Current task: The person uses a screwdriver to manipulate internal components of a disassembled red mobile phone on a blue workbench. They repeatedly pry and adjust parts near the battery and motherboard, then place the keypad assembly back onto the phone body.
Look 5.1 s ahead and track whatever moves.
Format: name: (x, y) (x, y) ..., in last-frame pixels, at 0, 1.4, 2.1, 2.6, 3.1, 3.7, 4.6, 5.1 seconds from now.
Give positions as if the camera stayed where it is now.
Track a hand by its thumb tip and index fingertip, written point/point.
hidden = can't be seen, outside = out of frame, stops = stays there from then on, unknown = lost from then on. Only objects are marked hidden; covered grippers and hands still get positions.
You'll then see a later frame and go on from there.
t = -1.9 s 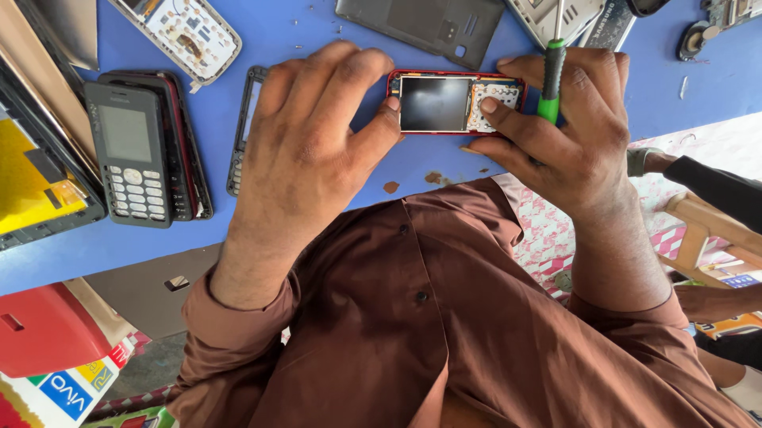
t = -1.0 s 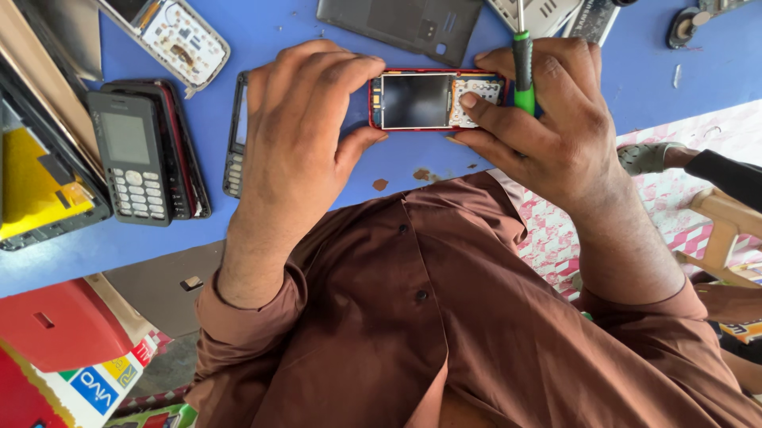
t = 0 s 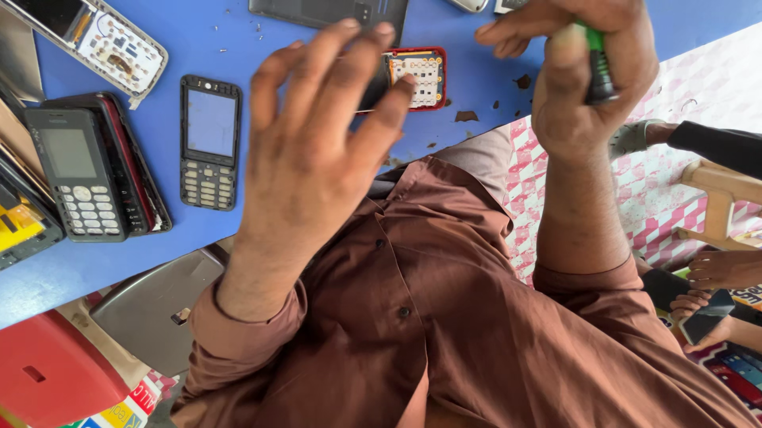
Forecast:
green and black screwdriver: (592, 45) (623, 46) (538, 20) (520, 40) (490, 69) (499, 90) (597, 6) (491, 53)
red phone body: (387, 80) (400, 81) (403, 79) (403, 80) (402, 82) (407, 77) (400, 77) (400, 77)
left hand: (393, 123)/(395, 90) (405, 106)/(413, 88) (407, 103)/(414, 86) (414, 108)/(411, 75) (407, 91)/(399, 94) (404, 92)/(403, 83) (397, 127)/(378, 56) (321, 146)/(237, 78)
right hand: (576, 54)/outside (647, 51)/(547, 45) (508, 49)/outside (472, 62)/(517, 9) (436, 82)/(483, 39) (449, 93)/(464, 64) (582, 21)/outside (478, 84)/outside

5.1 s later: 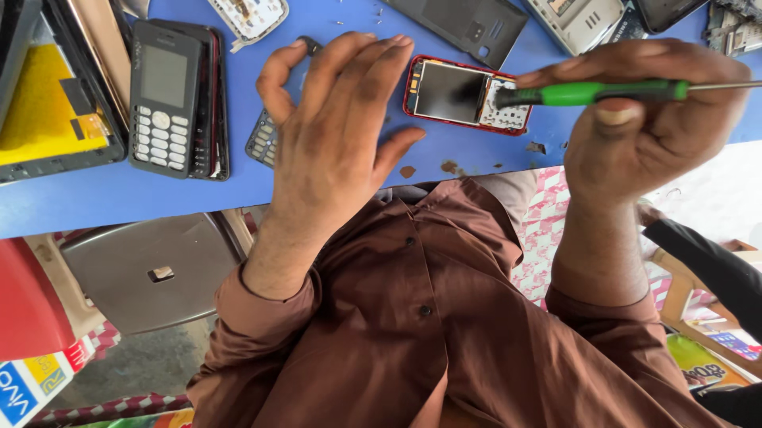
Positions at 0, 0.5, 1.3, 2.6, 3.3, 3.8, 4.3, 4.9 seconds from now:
green and black screwdriver: (631, 90) (472, 68) (460, 93) (710, 158) (677, 113) (681, 95) (490, 217) (561, 211)
red phone body: (468, 95) (466, 100) (452, 106) (467, 86) stops
black phone front cover with black keypad: (272, 122) (272, 122) (272, 122) (272, 122) (328, 90) (329, 89) (410, 150) (473, 188)
left hand: (419, 135)/(396, 50) (405, 121)/(360, 14) (405, 120)/(384, 26) (415, 136)/(383, 42) (330, 144)/(290, 119) (317, 130)/(287, 122) (369, 195)/(369, 176) (452, 224)/(439, 133)
right hand: (617, 113)/(660, 53) (437, 90)/(471, 45) (431, 93)/(450, 76) (753, 148)/(734, 106) (657, 102)/(641, 72) (673, 70)/(639, 60) (417, 259)/(450, 169) (484, 206)/(498, 179)

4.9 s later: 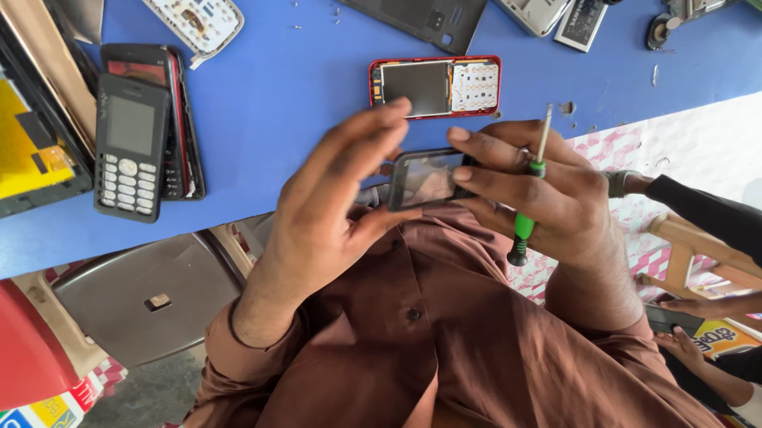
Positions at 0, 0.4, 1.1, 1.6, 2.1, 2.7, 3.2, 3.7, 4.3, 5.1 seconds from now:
green and black screwdriver: (531, 194) (567, 120) (578, 61) (564, 62) (553, 71) (541, 79) (535, 83) (525, 86) (519, 94) (516, 95)
red phone body: (435, 87) (435, 87) (435, 87) (432, 63) (436, 73) (432, 79) stops
black phone front cover with black keypad: (450, 177) (440, 116) (450, 70) (445, 67) (442, 68) (434, 70) (430, 67) stops
left hand: (423, 216)/(397, 124) (423, 168)/(387, 73) (407, 126)/(385, 38) (404, 126)/(389, 43) (398, 120)/(383, 61) (382, 117)/(375, 43) (383, 111)/(383, 47) (388, 110)/(380, 62) (394, 97)/(382, 63) (401, 77)/(387, 77)
right hand: (456, 195)/(464, 167) (455, 147)/(503, 97) (467, 109)/(515, 51) (460, 113)/(504, 50) (459, 111)/(488, 62) (449, 112)/(475, 73) (446, 112)/(471, 76) (449, 116)/(467, 84) (447, 108)/(471, 82) (447, 92)/(465, 83)

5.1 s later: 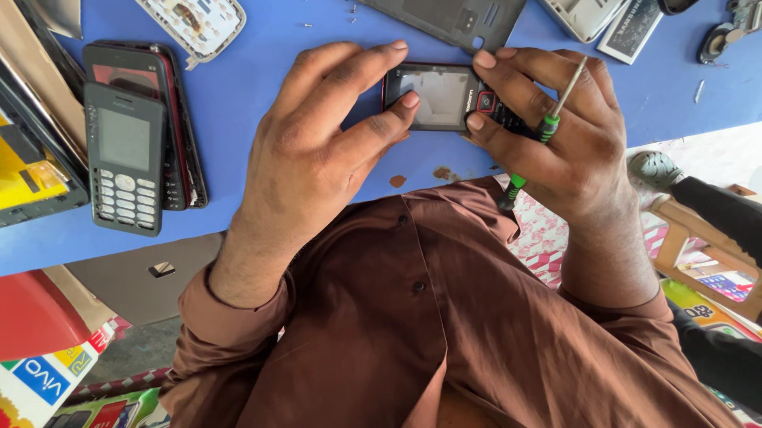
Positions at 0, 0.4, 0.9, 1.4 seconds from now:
green and black screwdriver: (542, 139) (535, 138) (576, 165) (590, 169)
red phone body: (450, 97) (451, 98) (458, 149) (470, 176)
black phone front cover with black keypad: (452, 97) (453, 99) (460, 131) (468, 165)
left hand: (416, 110)/(401, 110) (406, 113)/(400, 114) (415, 169)/(410, 125) (429, 198)/(424, 150)
right hand: (466, 123)/(486, 122) (465, 129)/(486, 124) (467, 183)/(500, 140) (500, 199)/(515, 156)

